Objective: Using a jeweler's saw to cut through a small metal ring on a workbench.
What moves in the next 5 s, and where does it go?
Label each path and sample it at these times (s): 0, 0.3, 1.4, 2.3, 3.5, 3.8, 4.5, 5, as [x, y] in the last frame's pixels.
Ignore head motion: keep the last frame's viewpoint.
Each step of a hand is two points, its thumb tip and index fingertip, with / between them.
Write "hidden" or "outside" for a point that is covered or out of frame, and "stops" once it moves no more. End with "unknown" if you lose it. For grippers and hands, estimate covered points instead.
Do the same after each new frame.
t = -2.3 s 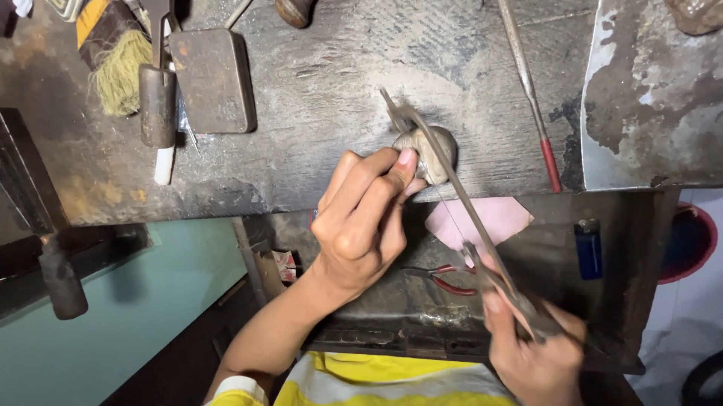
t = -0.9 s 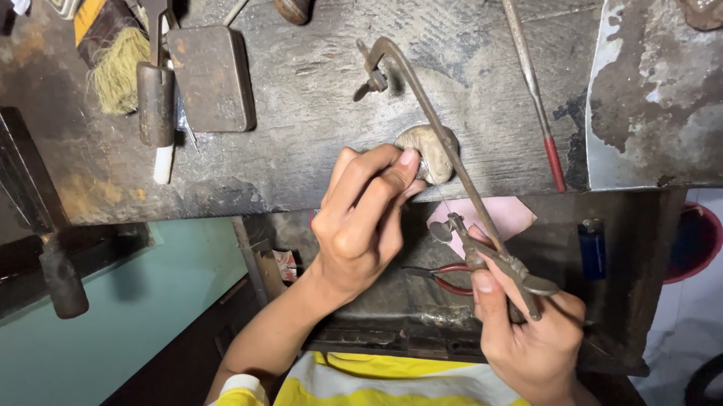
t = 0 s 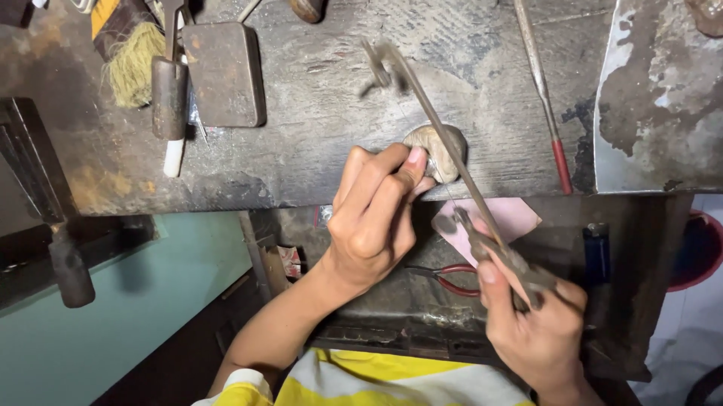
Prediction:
jeweler's saw: [465, 183] [464, 173] [472, 181] [479, 211] [473, 183] [471, 177] [473, 184] [485, 190]
right hand: [488, 265]/[480, 246] [480, 259]/[480, 236] [482, 266]/[480, 251] [493, 283]/[495, 256] [491, 267]/[483, 253] [483, 265]/[481, 244] [482, 260]/[482, 233] [492, 274]/[493, 253]

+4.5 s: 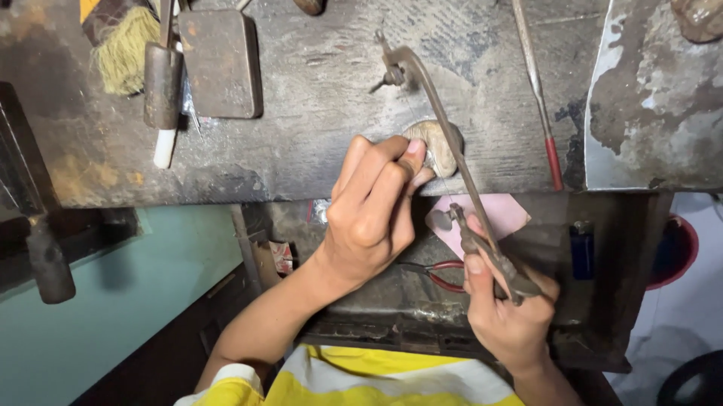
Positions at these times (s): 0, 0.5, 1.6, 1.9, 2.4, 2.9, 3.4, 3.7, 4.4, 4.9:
jeweler's saw: [465, 180] [477, 187] [454, 167] [466, 175] [476, 204] [477, 205] [489, 192] [477, 168] [471, 197] [462, 167]
right hand: [474, 255]/[474, 228] [483, 269]/[484, 248] [464, 254]/[465, 233] [470, 260]/[463, 243] [481, 282]/[481, 265] [487, 288]/[481, 271] [482, 281]/[481, 260] [469, 257]/[466, 238] [458, 277]/[459, 257] [464, 255]/[460, 234]

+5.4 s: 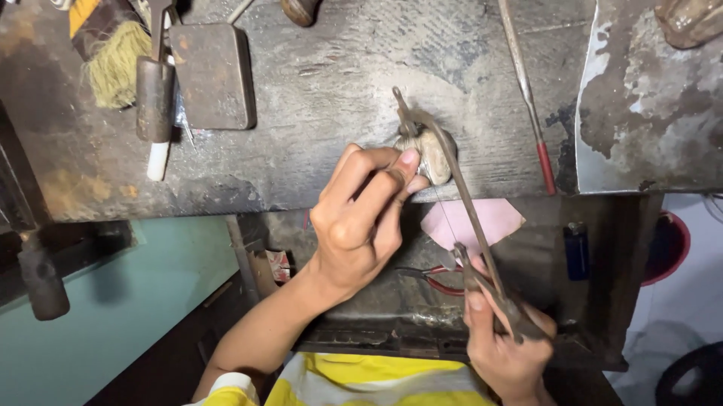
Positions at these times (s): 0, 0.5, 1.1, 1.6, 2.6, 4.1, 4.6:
jeweler's saw: [472, 219] [468, 189] [480, 219] [458, 176] [485, 211] [461, 173] [482, 215]
right hand: [476, 293]/[478, 271] [476, 273]/[475, 254] [497, 294]/[490, 279] [474, 260]/[467, 241] [492, 289]/[488, 275] [479, 257]/[467, 238] [492, 289]/[486, 275]

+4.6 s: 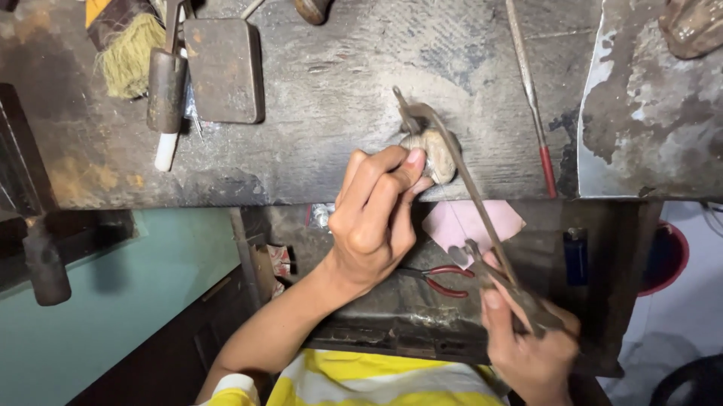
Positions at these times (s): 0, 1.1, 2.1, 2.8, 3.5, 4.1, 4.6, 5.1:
jeweler's saw: [483, 217] [484, 212] [487, 216] [486, 212] [479, 200] [543, 201] [585, 170] [594, 164]
small silver ring: [426, 170] [429, 167] [428, 167] [428, 169] [429, 166] [423, 165] [408, 156] [414, 157]
left hand: [417, 169]/[418, 165] [415, 168]/[419, 157] [418, 171]/[417, 163] [417, 172]/[418, 162] [421, 170]/[420, 159] [418, 174]/[413, 152] [414, 171]/[402, 137] [424, 170]/[408, 147]
right hand: [491, 290]/[486, 275] [489, 287]/[488, 277] [505, 294]/[500, 270] [499, 291]/[494, 269] [494, 278]/[487, 266] [516, 288]/[525, 252] [520, 257]/[526, 224] [521, 253]/[532, 223]

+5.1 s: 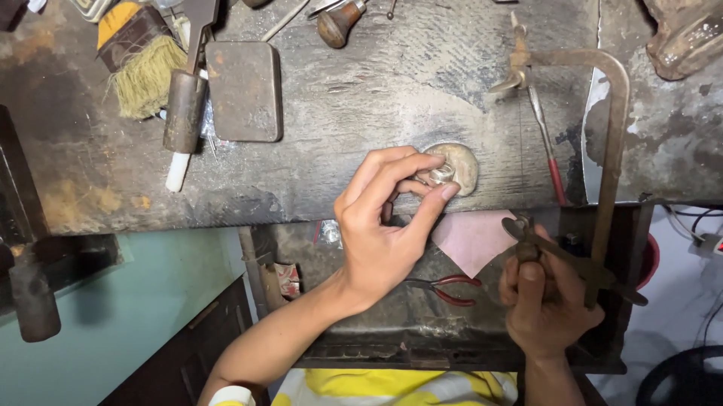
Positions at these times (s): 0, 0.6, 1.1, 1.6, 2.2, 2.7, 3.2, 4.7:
jeweler's saw: [593, 175] [581, 173] [569, 176] [479, 194] [478, 185] [465, 184] [454, 177] [475, 230]
left hand: [450, 184]/[436, 164] [450, 183]/[440, 164] [443, 181]/[427, 165] [433, 184]/[436, 172] [436, 177]/[444, 169] [437, 177]/[438, 175] [434, 175]/[433, 176] [429, 180]/[431, 177]
right hand: [531, 261]/[539, 231] [523, 265]/[537, 235] [506, 277]/[529, 240] [485, 273]/[492, 252] [482, 265]/[491, 246] [477, 264]/[485, 249] [476, 255]/[486, 243] [506, 293]/[496, 288]

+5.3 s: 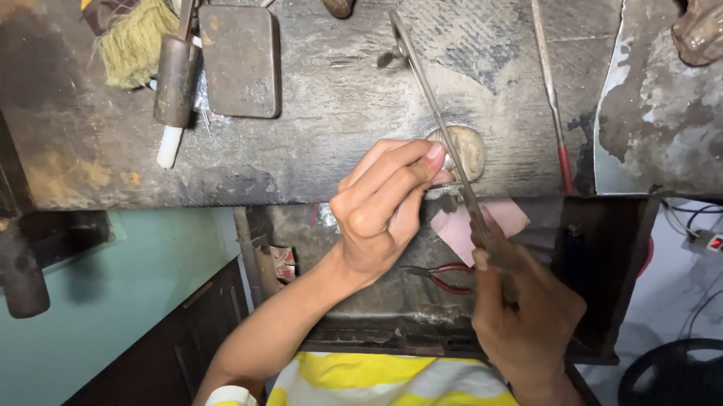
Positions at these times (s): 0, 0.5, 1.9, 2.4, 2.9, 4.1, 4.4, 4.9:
jeweler's saw: [454, 160] [481, 184] [457, 155] [476, 208] [484, 220] [477, 213] [468, 200] [478, 212]
right hand: [486, 246]/[480, 228] [493, 271]/[502, 255] [482, 246]/[479, 264] [494, 282]/[500, 272] [504, 296]/[512, 278] [504, 292]/[504, 273] [497, 281]/[502, 258] [507, 296]/[516, 287]

